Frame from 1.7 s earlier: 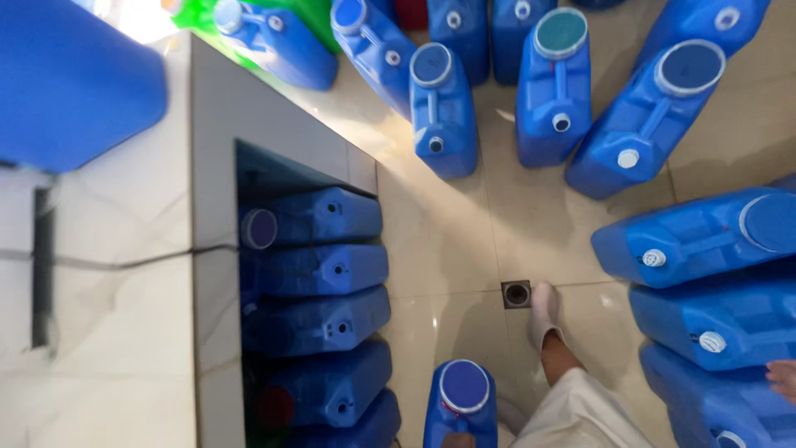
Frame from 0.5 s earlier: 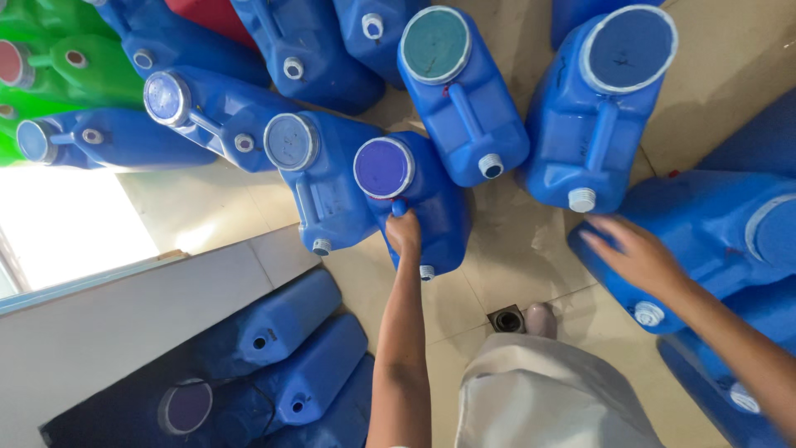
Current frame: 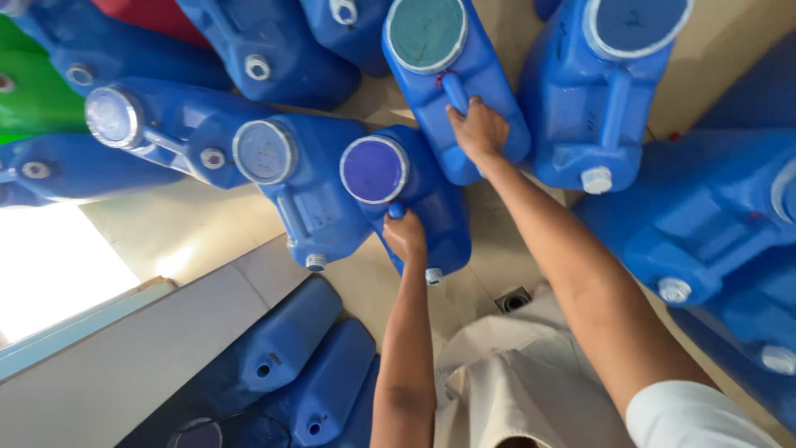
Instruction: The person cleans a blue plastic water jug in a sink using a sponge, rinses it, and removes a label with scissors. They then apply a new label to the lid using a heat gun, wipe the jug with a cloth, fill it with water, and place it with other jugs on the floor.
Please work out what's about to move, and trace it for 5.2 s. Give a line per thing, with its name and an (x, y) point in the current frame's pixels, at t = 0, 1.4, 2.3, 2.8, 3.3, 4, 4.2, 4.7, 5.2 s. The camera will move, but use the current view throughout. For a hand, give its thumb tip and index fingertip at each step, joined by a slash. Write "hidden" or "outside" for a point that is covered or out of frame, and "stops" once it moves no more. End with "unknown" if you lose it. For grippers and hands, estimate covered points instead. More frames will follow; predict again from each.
blue jug with purple lid and white spout cap: (408, 205) (524, 274) (524, 274) (524, 274) hidden hidden hidden hidden hidden
blue jug with teal-green lid: (455, 90) (480, 98) (480, 98) (480, 98) hidden hidden hidden hidden hidden
left hand: (401, 201)/(393, 209) outside outside outside unknown
right hand: (440, 96)/(467, 100) outside outside outside outside outside outside outside outside

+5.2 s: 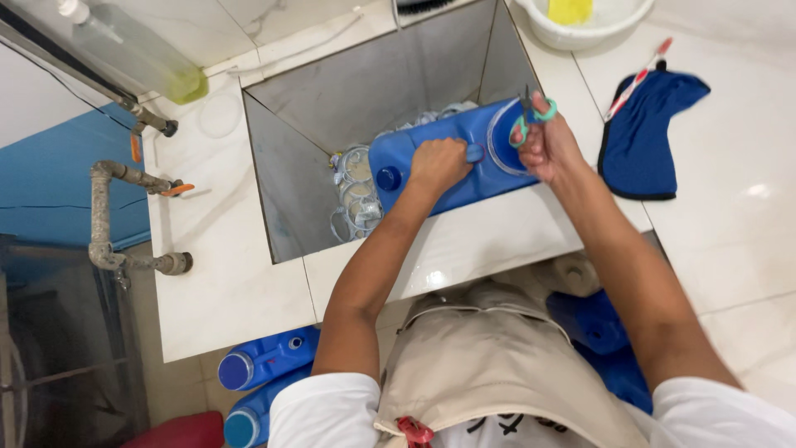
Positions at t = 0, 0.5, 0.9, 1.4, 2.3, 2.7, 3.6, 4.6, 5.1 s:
blue jug with blue lid and marker lettering: (454, 159) (456, 162) (452, 162) (452, 164) (401, 142) (401, 123) (400, 142) (423, 155) (406, 144)
scissors with mint-green handles: (529, 117) (504, 95) (479, 112) (472, 101) (538, 11) (379, 1) (596, 109) stops
yellow sponge: (570, 10) (570, 10) (570, 10) (570, 10) (570, 10) (570, 10) (563, 12) (490, 51) (453, 70)
clear plastic lid seal: (512, 137) (514, 145) (511, 148) (510, 149) (517, 143) (468, 88) stops
left hand: (466, 162)/(456, 159) (456, 171)/(445, 164) (450, 172)/(439, 168) (450, 174)/(438, 169) (373, 145)/(359, 151) (403, 68)/(401, 70) (374, 136)/(354, 122) (432, 144)/(406, 141) (393, 134)/(374, 142)
right hand: (539, 91)/(528, 129) (516, 111)/(515, 88) (508, 108)/(500, 94) (499, 110)/(491, 91) (553, 24)/(564, 9) (392, 27)/(399, 27) (562, 19)/(575, 2) (432, 87)/(441, 84) (447, 91)/(462, 72)

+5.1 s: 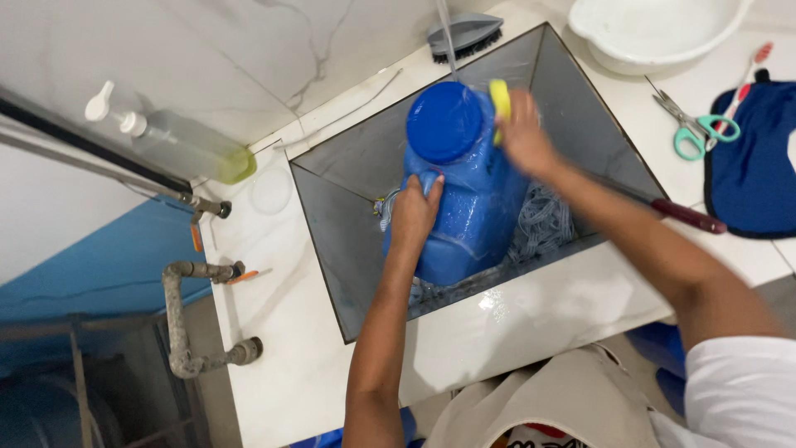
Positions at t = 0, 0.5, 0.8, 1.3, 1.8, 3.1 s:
blue jug with blue lid and marker lettering: (458, 187) (429, 197) (421, 210) (422, 215) (442, 199) (427, 212)
yellow sponge: (500, 105) (434, 229) (451, 154) (469, 135) (407, 107) (412, 125)
left hand: (442, 178)/(421, 187) (372, 192)/(367, 211) (358, 210)/(363, 231) (353, 212)/(362, 232) (377, 194)/(375, 202) (414, 209)/(394, 193)
right hand: (492, 124)/(506, 101) (439, 253)/(423, 239) (450, 171)/(444, 161) (458, 148)/(461, 147) (423, 116)/(422, 121) (428, 127)/(419, 127)

